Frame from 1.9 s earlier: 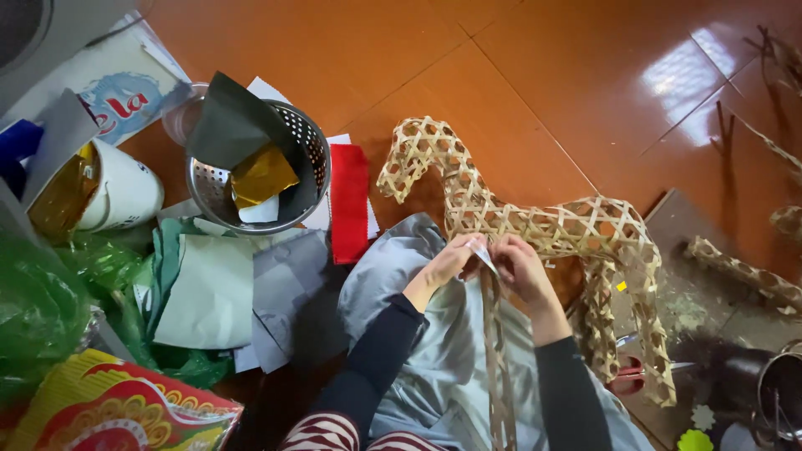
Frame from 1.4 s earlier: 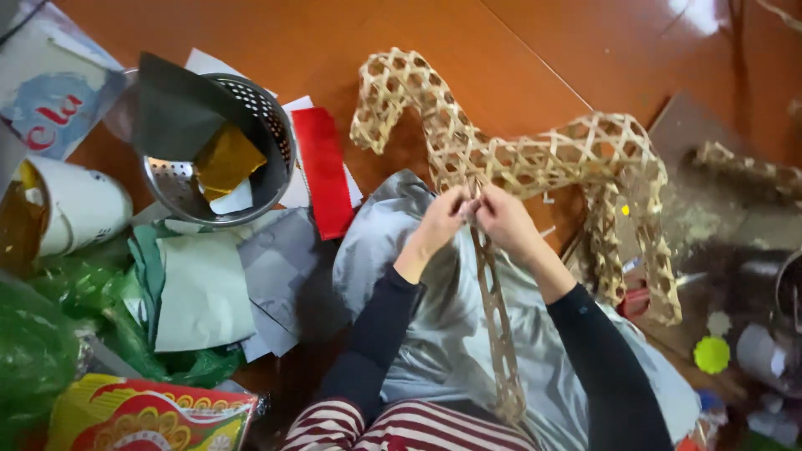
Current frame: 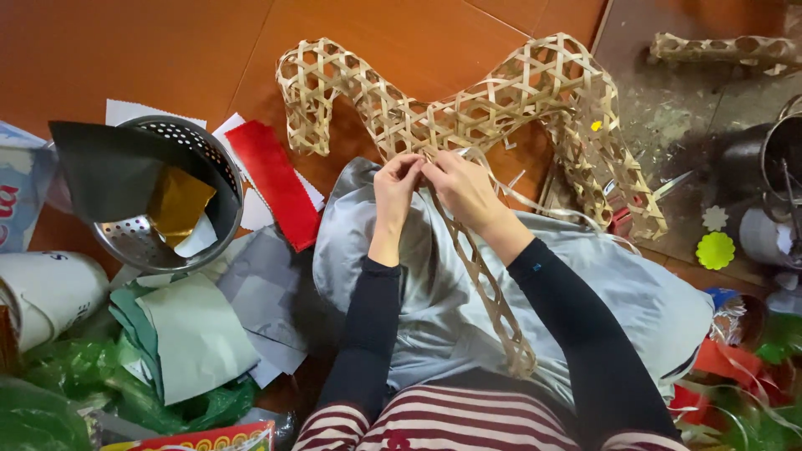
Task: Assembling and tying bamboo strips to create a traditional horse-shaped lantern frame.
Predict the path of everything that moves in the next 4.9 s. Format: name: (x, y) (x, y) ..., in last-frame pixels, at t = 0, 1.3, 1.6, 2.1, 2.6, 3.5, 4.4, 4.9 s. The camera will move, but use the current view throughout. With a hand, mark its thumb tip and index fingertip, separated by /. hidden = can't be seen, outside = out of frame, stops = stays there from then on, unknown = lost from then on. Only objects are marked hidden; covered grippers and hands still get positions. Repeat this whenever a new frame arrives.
woven bamboo horse frame: (464, 119) (465, 105) (471, 104) (455, 121) (462, 110) (451, 123) (454, 114) (477, 105)
red-handled scissors: (637, 207) (637, 207) (637, 207) (637, 207) (648, 205) (470, 223) (442, 219) (480, 213)
white tying strip: (526, 200) (527, 180) (518, 181) (501, 180) (491, 179) (474, 183) (485, 172) (487, 175)
left hand: (420, 161)/(424, 157) (434, 177)/(432, 177) (432, 175)/(424, 177) (377, 157)/(386, 175) (371, 154)/(379, 168) (424, 171)/(421, 170) (451, 173)/(444, 175) (442, 173)/(437, 176)
right hand: (434, 178)/(428, 172) (434, 149)/(425, 138) (442, 160)/(431, 138) (620, 207)/(620, 193) (653, 191)/(665, 187) (456, 236)/(475, 219) (426, 208)/(425, 183) (469, 220)/(479, 210)

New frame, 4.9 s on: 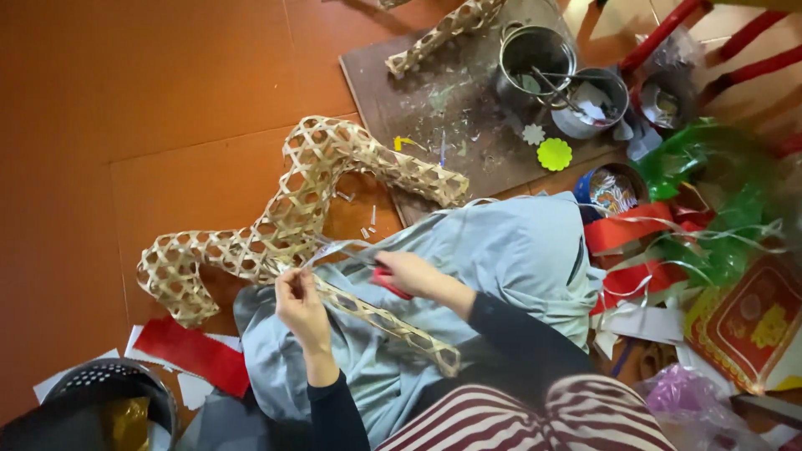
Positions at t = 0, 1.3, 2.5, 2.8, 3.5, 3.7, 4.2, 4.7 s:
woven bamboo horse frame: (294, 210) (297, 214) (283, 115) (290, 102) (310, 129) (304, 132) (294, 137) (293, 120)
red-handled scissors: (378, 271) (381, 303) stops
white tying strip: (351, 244) (433, 212) (433, 212) (433, 212) (433, 212) (433, 212) (318, 135) (278, 122)
left hand: (306, 270)/(306, 274) (240, 256)/(234, 264) (231, 164)/(219, 159) (247, 178)/(235, 167) (248, 164)/(238, 145) (242, 161)/(234, 146) (248, 168)/(236, 155) (258, 173)/(243, 156)
right hand: (373, 281)/(378, 268) (388, 264)/(380, 259) (381, 247)/(365, 236) (296, 189)/(279, 157) (277, 200)/(262, 162) (277, 208)/(260, 164) (297, 174)/(300, 175) (252, 160)/(253, 155)

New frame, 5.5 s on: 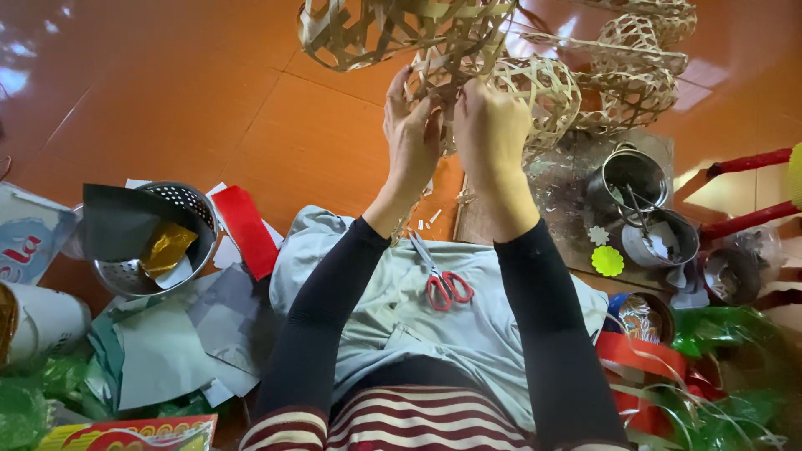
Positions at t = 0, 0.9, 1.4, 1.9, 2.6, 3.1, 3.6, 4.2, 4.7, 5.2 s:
woven bamboo horse frame: (508, 85) (511, 83) (508, 81) (504, 85) (505, 73) (504, 70) (510, 67) (519, 75) (520, 94) (520, 83)
white tying strip: (457, 100) (454, 101) (447, 104) (459, 113) (463, 178) (474, 174) (484, 184) (449, 193) (478, 197) (469, 150)
left hand: (436, 114)/(445, 94) (429, 102)/(430, 100) (431, 125)/(426, 97) (445, 148)/(444, 141) (449, 136)/(450, 121) (451, 139)/(446, 133) (449, 125)/(441, 119) (442, 144)/(447, 138) (448, 139)/(445, 126) (453, 129)/(450, 112)
right hand: (462, 92)/(469, 99) (454, 100)/(446, 86) (455, 103)/(456, 98) (454, 123)/(462, 97) (468, 126)/(460, 107) (461, 126)/(457, 115) (463, 127)/(454, 112) (484, 118)/(490, 117) (454, 137)/(464, 126) (459, 138)/(465, 132)

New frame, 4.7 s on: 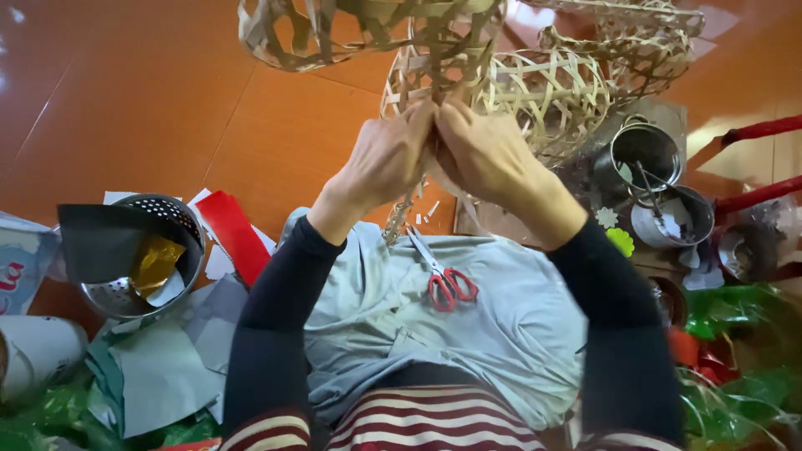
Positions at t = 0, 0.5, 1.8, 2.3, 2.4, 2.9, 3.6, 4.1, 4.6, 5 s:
woven bamboo horse frame: (508, 88) (506, 75) (510, 83) (514, 75) (516, 95) (504, 99) (503, 107) (501, 106) (504, 110) (451, 32)
red-handled scissors: (441, 274) (441, 274) (441, 274) (441, 274) (441, 274) (428, 265) (529, 254) (444, 159) (506, 254) (628, 318)
white tying strip: (466, 207) (451, 154) (528, 143) (529, 128) (505, 132) (426, 209) (446, 200) (447, 209) (509, 293) (509, 293)
left hand: (433, 141)/(428, 126) (436, 130)/(432, 112) (430, 124)/(428, 105) (432, 138)/(430, 133) (424, 135)/(429, 125) (416, 120)/(411, 115) (415, 130)/(411, 127) (412, 136)/(410, 129) (411, 206)/(397, 163) (412, 175)/(405, 170)
right hand: (437, 139)/(448, 127) (443, 140)/(449, 134) (450, 123)/(444, 114) (467, 108)/(472, 103) (456, 133)/(458, 127) (430, 266)/(429, 260) (515, 279)/(509, 258) (450, 182)/(437, 175) (503, 273)/(497, 261) (617, 328)/(629, 323)

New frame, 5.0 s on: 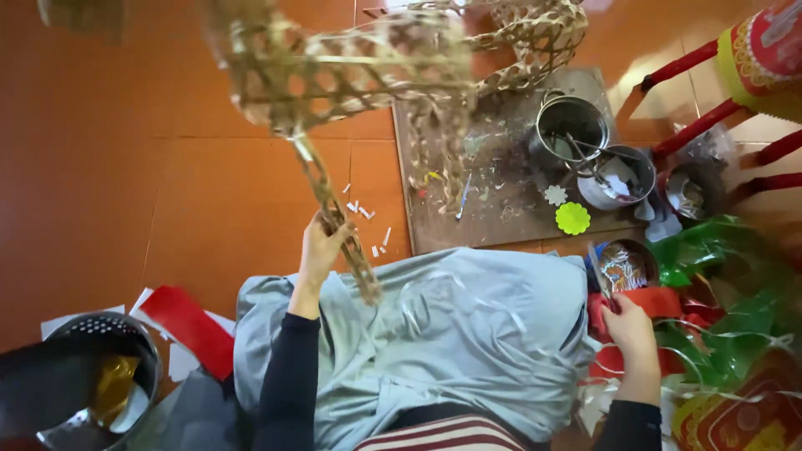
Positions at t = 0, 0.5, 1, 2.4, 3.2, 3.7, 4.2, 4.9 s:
woven bamboo horse frame: (345, 69) (315, 140) stops
woven bamboo leg piece: (497, 3) (497, 3) outside (278, 287) (280, 320) (233, 327) (170, 380) (351, 413)
left hand: (351, 222)/(343, 218) (317, 220)/(323, 225) (324, 234)/(300, 217) (154, 259)/(170, 225) (143, 279)/(156, 245) (92, 298)/(130, 287) (7, 348)/(43, 357) (366, 319)/(376, 307)
right hand: (598, 303)/(608, 294) (591, 236)/(592, 231) outside (437, 330)/(429, 311) (428, 361)/(416, 337) (402, 393)/(386, 354) (397, 369)/(377, 342) (394, 307)/(390, 306)

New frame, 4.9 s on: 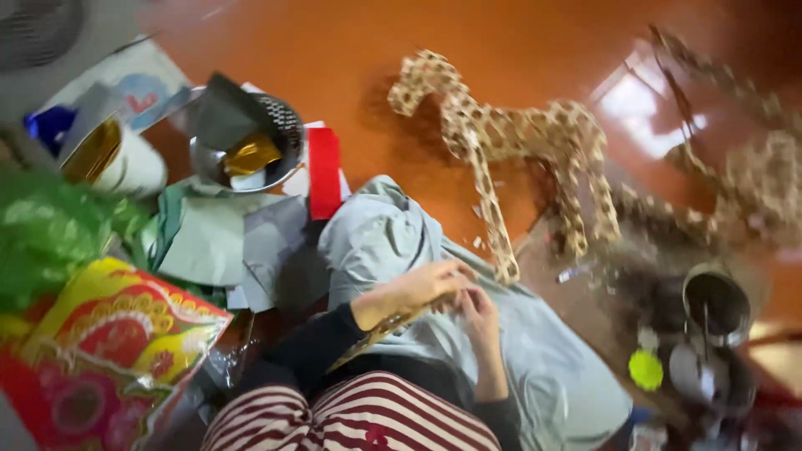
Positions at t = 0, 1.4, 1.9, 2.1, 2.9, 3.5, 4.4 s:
woven bamboo leg piece: (395, 321) (351, 301) (422, 320) (426, 339) stops
left hand: (464, 276)/(472, 277) (470, 293)/(474, 290) (489, 301)/(491, 298) (498, 310)/(498, 305) (497, 311)/(499, 302) (492, 308)/(489, 300) (494, 309)/(511, 304)
right hand: (462, 293)/(460, 290) (469, 311)/(467, 305) (493, 312)/(494, 307) (508, 316)/(508, 308) (506, 317)/(510, 303) (495, 314)/(500, 301) (501, 316)/(508, 301)

